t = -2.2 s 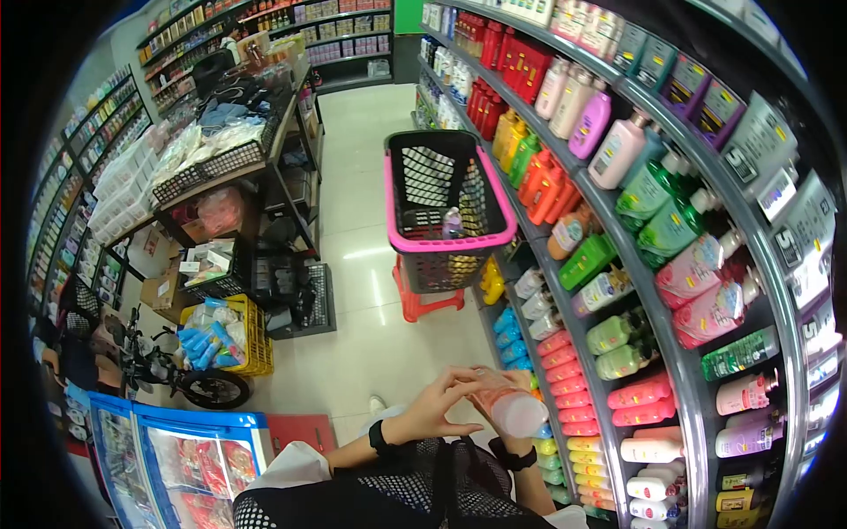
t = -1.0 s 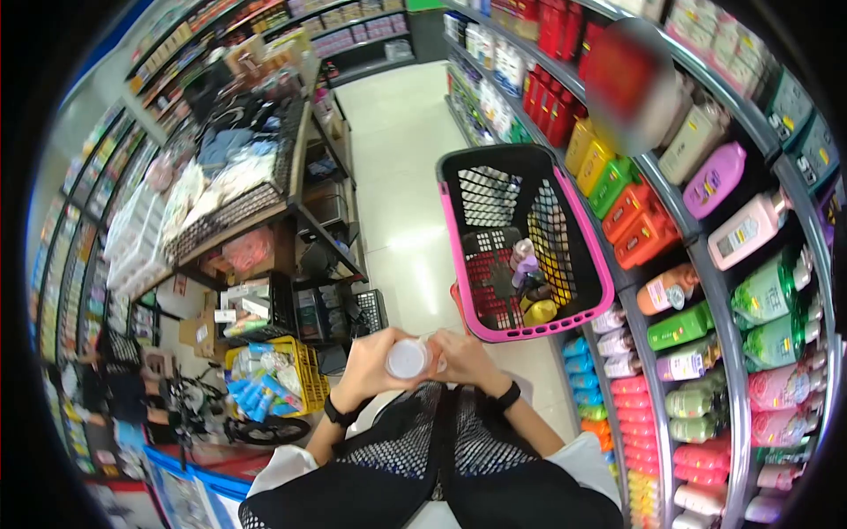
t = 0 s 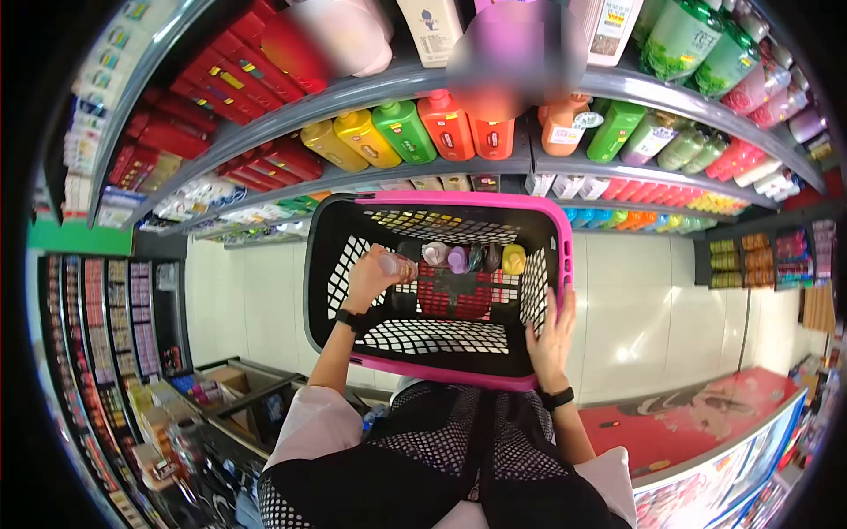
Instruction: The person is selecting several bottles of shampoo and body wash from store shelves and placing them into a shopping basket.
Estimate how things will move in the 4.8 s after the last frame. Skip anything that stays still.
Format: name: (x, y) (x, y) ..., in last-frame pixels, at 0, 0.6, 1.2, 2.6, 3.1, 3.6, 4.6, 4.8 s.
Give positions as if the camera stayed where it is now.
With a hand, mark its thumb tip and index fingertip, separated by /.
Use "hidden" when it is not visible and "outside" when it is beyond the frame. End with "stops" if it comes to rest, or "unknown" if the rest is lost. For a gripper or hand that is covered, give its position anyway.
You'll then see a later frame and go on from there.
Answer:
clear peach bottle with white cap: (396, 268) (422, 234) (422, 232) (435, 303) stops
pink pump bottle: (781, 104) (781, 104) (781, 104) (781, 104) (781, 104) (781, 104) (780, 101) (784, 127)
left hand: (401, 270)/(385, 252) (428, 239)/(418, 222) (432, 235)/(421, 217) (527, 323)/(532, 307) (553, 317)/(545, 300) (556, 319)/(529, 301) (553, 331)/(528, 319) (553, 331)/(531, 321)
right hand: (533, 321)/(552, 287) (560, 318)/(581, 305) (569, 299)/(586, 286) (559, 281)/(577, 271) (544, 292)/(567, 275) (712, 140)/(722, 131) (778, 81)/(783, 84) (781, 102)/(786, 105)

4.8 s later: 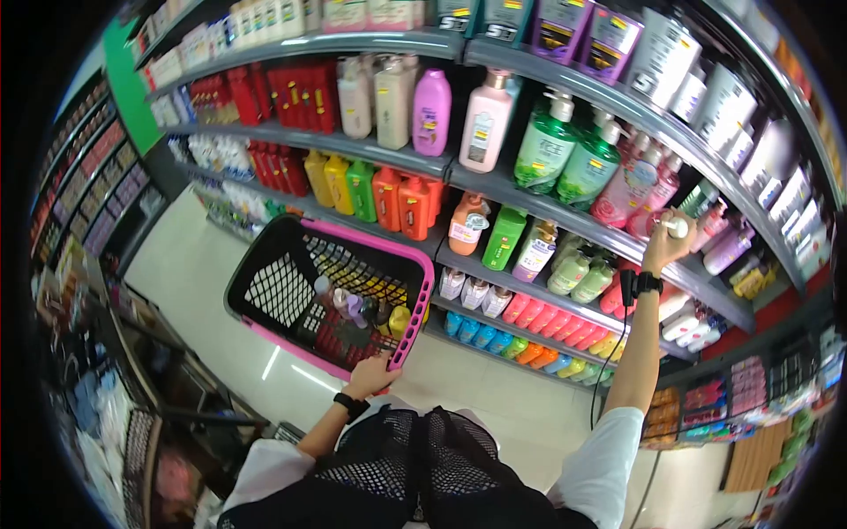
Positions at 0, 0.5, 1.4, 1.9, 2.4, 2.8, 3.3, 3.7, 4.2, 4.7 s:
pink pump bottle: (666, 226) (529, 350) (414, 391) (408, 390) (388, 361) (327, 336) (312, 310) (315, 318) (322, 329) (324, 320)
left hand: (401, 369)/(389, 357) (406, 384)/(393, 368) (423, 409)/(407, 412) (412, 398)/(420, 413) (380, 363)/(378, 385) (328, 322)/(324, 343) (311, 299)/(311, 310) (317, 303)/(316, 313) (321, 316)/(321, 325) (326, 311)/(326, 318)
right hand: (666, 204)/(672, 205) (554, 326)/(563, 326) (391, 390)/(396, 383) (390, 389)/(395, 380) (375, 378)/(382, 339) (361, 377)/(375, 353) (351, 390)/(365, 381) (360, 392)/(371, 390) (359, 392)/(368, 391) (353, 387)/(365, 385)

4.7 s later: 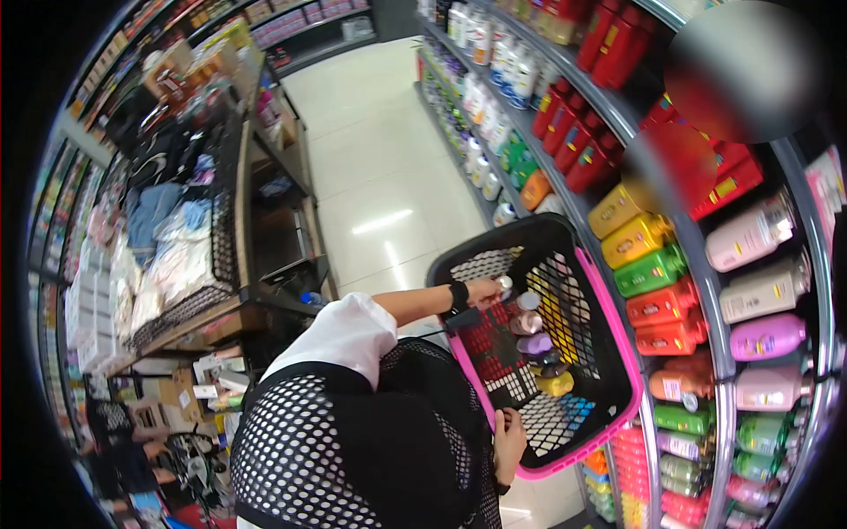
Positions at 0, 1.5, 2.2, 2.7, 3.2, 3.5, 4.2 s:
pink pump bottle: (494, 291) (520, 259) stops
left hand: (504, 286)/(500, 294) (528, 252)/(526, 259) stops
right hand: (499, 409)/(506, 409) (536, 373)/(543, 377) stops

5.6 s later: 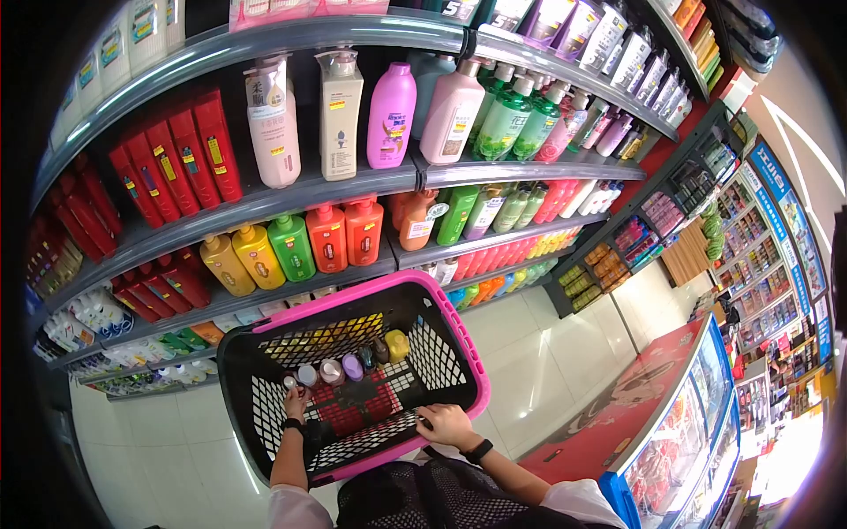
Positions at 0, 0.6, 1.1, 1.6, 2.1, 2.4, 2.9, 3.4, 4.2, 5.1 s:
pink pump bottle: (296, 389) (297, 390) (297, 389) (296, 390) (297, 390) (297, 390) (294, 388) (288, 402) (359, 443) (359, 443)
pink pump bottle: (560, 135) (560, 135) (560, 135) (560, 135) (560, 135) (560, 135) (560, 135) (560, 135) (560, 135) (586, 161)
left hand: (292, 380)/(300, 384) (292, 380)/(300, 384) (292, 381)/(301, 385) (292, 380)/(300, 385) (293, 381)/(301, 386) (292, 380)/(301, 385) (290, 380)/(299, 386) (290, 394)/(285, 396) (459, 432)/(451, 431) (452, 433)/(446, 430)
right hand: (419, 418)/(423, 412) (419, 418)/(424, 412) (418, 417)/(426, 414) (418, 417)/(426, 414) (419, 418)/(426, 414) (418, 417)/(425, 414) (416, 419)/(422, 412) (419, 405)/(412, 396) (575, 129)/(568, 125) (607, 153)/(588, 139)

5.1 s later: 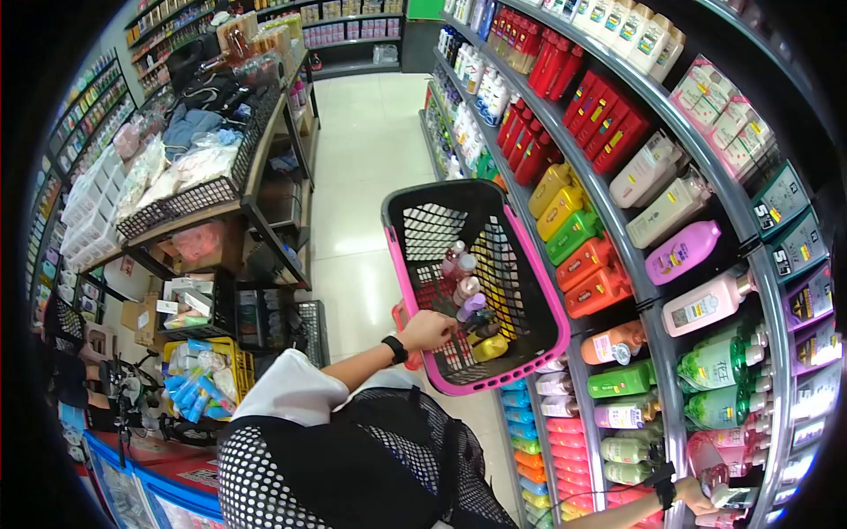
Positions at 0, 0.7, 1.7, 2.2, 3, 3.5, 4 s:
pink pump bottle: (708, 468) (532, 419) (476, 374) (477, 366) (471, 279) (461, 279) (469, 324)
left hand: (446, 331)/(450, 327) (465, 324)/(457, 329) (507, 344)/(487, 354) (509, 330)/(483, 344) (489, 263)/(461, 270) (479, 273)/(460, 266) (468, 322)/(464, 318)
right hand: (723, 478)/(732, 458) (572, 411)/(564, 400) (512, 353)/(498, 345) (518, 347)/(501, 335) (485, 330)/(495, 326) (493, 333)/(497, 328) (502, 329)/(502, 328)

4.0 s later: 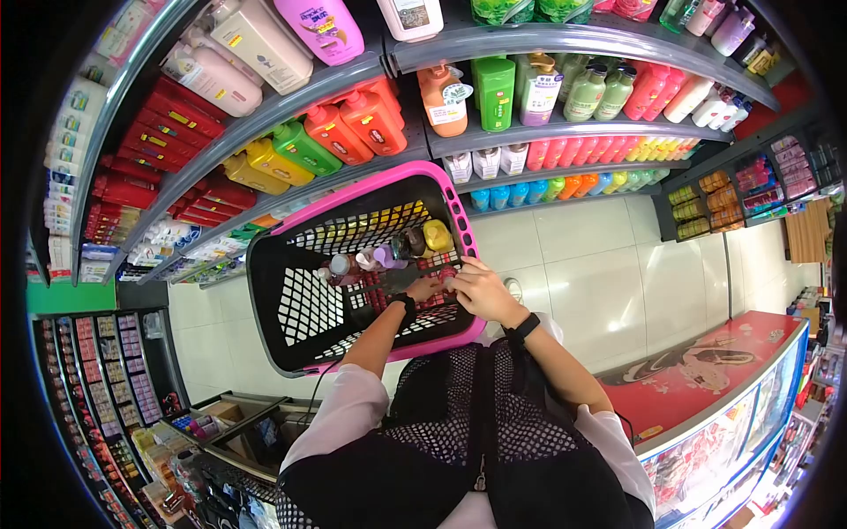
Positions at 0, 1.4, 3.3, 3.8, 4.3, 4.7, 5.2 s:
left hand: (443, 287)/(439, 289) (440, 283)/(440, 291) (429, 286)/(434, 285) (440, 289)/(450, 286) (432, 293)/(437, 289) (432, 300)/(446, 292) (433, 302)/(444, 296)

